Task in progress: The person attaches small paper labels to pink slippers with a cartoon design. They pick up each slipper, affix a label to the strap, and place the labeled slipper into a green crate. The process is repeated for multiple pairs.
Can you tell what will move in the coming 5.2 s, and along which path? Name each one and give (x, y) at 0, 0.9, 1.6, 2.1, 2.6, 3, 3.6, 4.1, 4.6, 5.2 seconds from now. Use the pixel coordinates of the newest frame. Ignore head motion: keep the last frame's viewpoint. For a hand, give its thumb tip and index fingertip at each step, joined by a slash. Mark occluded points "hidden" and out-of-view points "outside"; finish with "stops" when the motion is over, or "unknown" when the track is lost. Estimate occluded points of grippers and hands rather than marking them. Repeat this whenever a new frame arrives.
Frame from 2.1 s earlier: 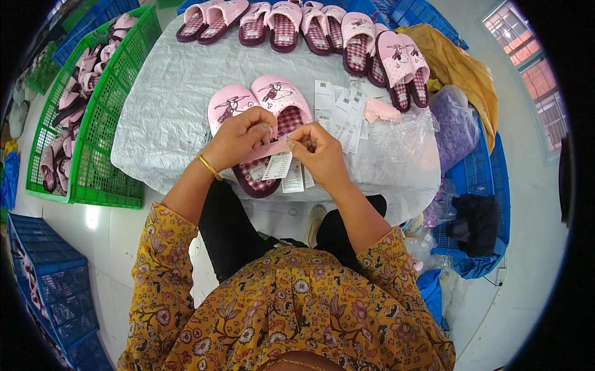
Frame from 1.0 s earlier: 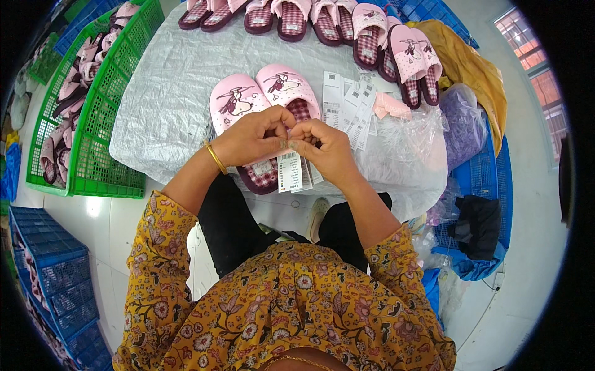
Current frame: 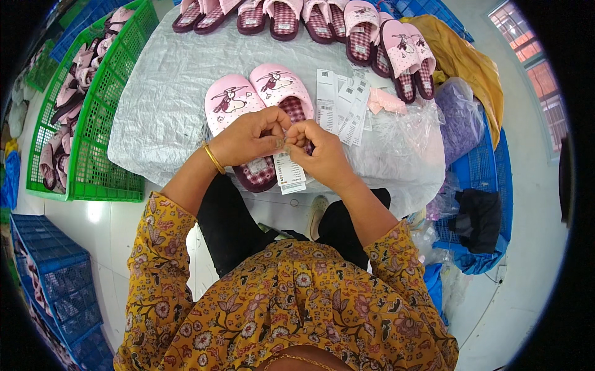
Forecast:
pair of pink cartoon slippers: (259, 113) (259, 113) (260, 118) (275, 81) outside hidden hidden hidden hidden hidden
bunch of pink and white tags: (289, 172) (286, 172) (284, 163) (299, 96) outside hidden hidden hidden hidden hidden
pair of pink cartoon slippers: (205, 13) (205, 13) (205, 13) (205, 13) (205, 13) (209, 15) (197, 93) (209, 101) (230, 96) (225, 101)
pink card tag: hidden hidden hidden hidden hidden hidden hidden (388, 101) (395, 100) (355, 142)
left hand: (281, 145)/(287, 133) (280, 144)/(287, 133) (205, 112)/(203, 110) (201, 125)/(197, 121) (191, 42)/(186, 35) (202, 6)/(191, 12) (180, 87)/(164, 96) (194, 119)/(181, 103) (233, 121)/(226, 98) (354, 158)/(349, 119)
right hand: (289, 149)/(292, 138) (290, 146)/(296, 134) (272, 130)/(277, 106) (304, 58)/(304, 44) (276, 50)/(279, 50) (366, 169)/(364, 167) (379, 104)/(386, 94) (383, 112)/(382, 111) (392, 105)/(392, 105) (366, 157)/(377, 158)

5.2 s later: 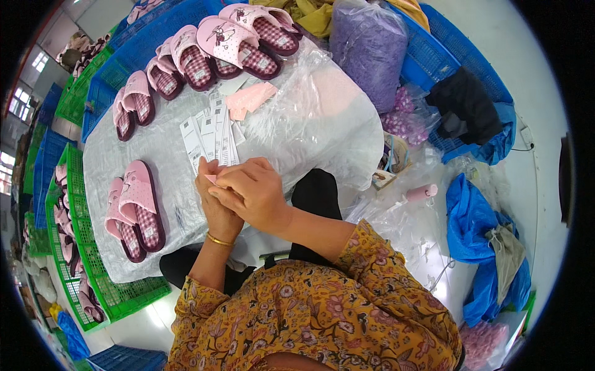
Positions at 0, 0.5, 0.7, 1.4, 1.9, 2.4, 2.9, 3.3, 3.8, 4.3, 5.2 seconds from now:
pink card tag: (212, 178) (239, 117) (276, 108) (288, 116) (261, 140) (263, 148) (272, 154) (274, 159) (282, 197) (274, 225) (281, 226)
thin tag string: hidden hidden hidden hidden (293, 191) (305, 217) (300, 222) (301, 223) (311, 217) (305, 227) (269, 212)
left hand: (239, 180)/(204, 158) (244, 106)/(254, 111) (283, 100)/(290, 109) (294, 114)/(298, 120) (261, 130)/(284, 125) (260, 138)/(284, 130) (274, 148)/(297, 140) (277, 157)/(298, 148) (242, 193)/(272, 188) (278, 208)/(278, 205) (262, 214)/(260, 210)
right hand: (218, 189)/(225, 183) (282, 147)/(280, 147) (281, 151)/(281, 149) (271, 212)/(268, 202) (292, 169)/(290, 157) (285, 175)/(283, 167) (290, 175)/(291, 170) (291, 174)/(292, 169) (302, 187)/(302, 181) (290, 209)/(289, 200) (272, 214)/(271, 201)

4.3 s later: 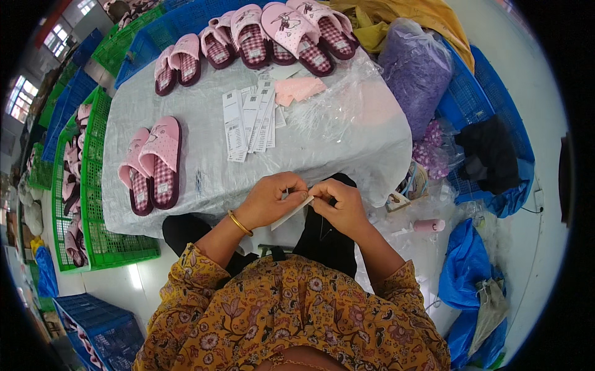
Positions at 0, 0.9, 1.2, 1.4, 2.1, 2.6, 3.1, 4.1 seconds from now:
thin tag string: (322, 223) (294, 197) (293, 183) (294, 187) (283, 181) (272, 155) (264, 159) (277, 177)
long white printed label: (233, 125) (233, 125) (233, 125) (233, 125) (237, 124) (268, 162) (260, 177) (263, 193)
left hand: (301, 197)/(302, 194) (287, 197)/(286, 192) (256, 150)/(236, 132) (251, 148)/(230, 130) (230, 158)/(230, 153) (257, 199)/(245, 175) (257, 192)/(257, 189) (261, 188)/(259, 189)
right hand: (312, 201)/(314, 192) (297, 200)/(299, 186) (297, 191)/(299, 179) (296, 192)/(297, 182) (287, 179)/(289, 172) (272, 157)/(273, 155) (276, 177)/(277, 171) (282, 184)/(285, 172)

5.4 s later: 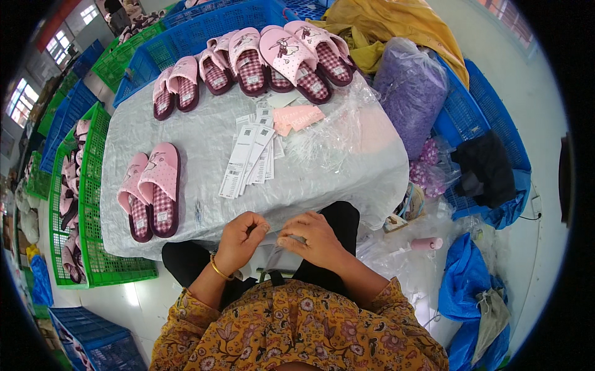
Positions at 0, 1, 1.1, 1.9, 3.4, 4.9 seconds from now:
thin tag string: (277, 239) (318, 215) (318, 214) (320, 219) (318, 216) (313, 216)
long white printed label: (271, 252) (310, 227) (310, 227) (305, 220) (304, 219) (298, 226)
left hand: (266, 228)/(264, 228) (258, 123)/(254, 116) (256, 123)/(252, 117) (270, 136)/(260, 110) (271, 151)/(269, 137) (265, 150)/(256, 153)
right hand: (281, 243)/(284, 231) (318, 217)/(319, 214) (319, 217)/(320, 213) (322, 220)/(324, 217) (321, 219)/(323, 216) (317, 218)/(319, 215)

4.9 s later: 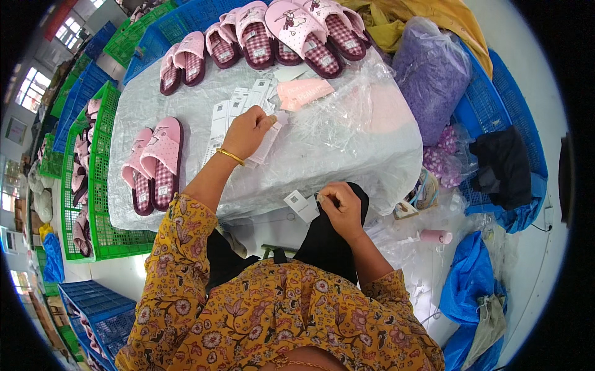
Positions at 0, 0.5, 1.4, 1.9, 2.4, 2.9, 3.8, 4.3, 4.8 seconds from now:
thin tag string: (317, 196) (311, 187) (296, 167) (298, 168) (297, 176) (295, 194) (307, 193) (308, 193) (306, 161)
long white printed label: (301, 205) (301, 205) (289, 204) (290, 205) (289, 206) (295, 226) (308, 214) (309, 215) (314, 212)
small white label: (281, 118) (276, 116) (292, 153) (294, 156) (292, 172) (289, 194) hidden hidden (306, 207)
small white square label: hidden hidden hidden hidden hidden hidden hidden (284, 111) (290, 154)
left hand: (272, 124)/(262, 126) (275, 117)/(268, 120) (284, 148)/(288, 147) (285, 151)/(288, 150) (286, 172)/(287, 167) (283, 189)/(281, 188) (279, 122)/(279, 111) (280, 105)/(279, 100) (283, 140)/(290, 140)
right hand: (321, 198)/(324, 195) (322, 194)/(325, 190) (294, 166)/(299, 149) (296, 169)/(298, 154) (296, 180)/(296, 167) (294, 200)/(297, 187) (310, 198)/(308, 194) (311, 199)/(310, 194) (309, 166)/(308, 160)

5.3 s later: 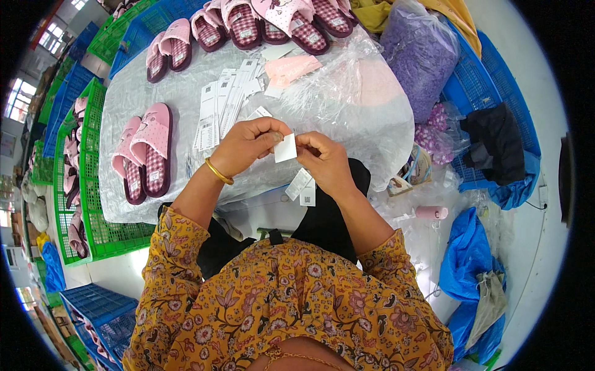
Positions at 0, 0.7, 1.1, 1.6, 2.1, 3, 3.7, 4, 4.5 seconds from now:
pink card tag: hidden hidden hidden hidden hidden (236, 205) (226, 205) stops
thin tag string: (297, 153) (300, 147) (295, 165) (271, 165) (245, 156) (185, 160) stops
long white printed label: (305, 190) (304, 193) (301, 195) (276, 199) (255, 203) (221, 211) (214, 217) stops
small white label: (297, 185) (293, 187) (289, 190) (262, 193) (244, 193) (218, 199) (209, 202) stops
small white square label: (285, 147) (290, 159) (292, 171) (266, 172) (253, 199) (216, 198) (208, 204) stops
left hand: (279, 137)/(288, 137) (282, 148)/(290, 146) (281, 167)/(287, 162) (260, 166)/(262, 158) (249, 193)/(250, 171) (222, 216)/(222, 169) (210, 214)/(216, 173) (213, 214)/(217, 174) (215, 222)/(220, 177)
right hand: (293, 152)/(293, 144) (293, 158)/(296, 145) (293, 171)/(296, 159) (275, 169)/(275, 163) (248, 155)/(247, 151) (144, 156)/(143, 145) (153, 141)/(153, 134) (161, 136)/(161, 131) (161, 138)/(161, 131)

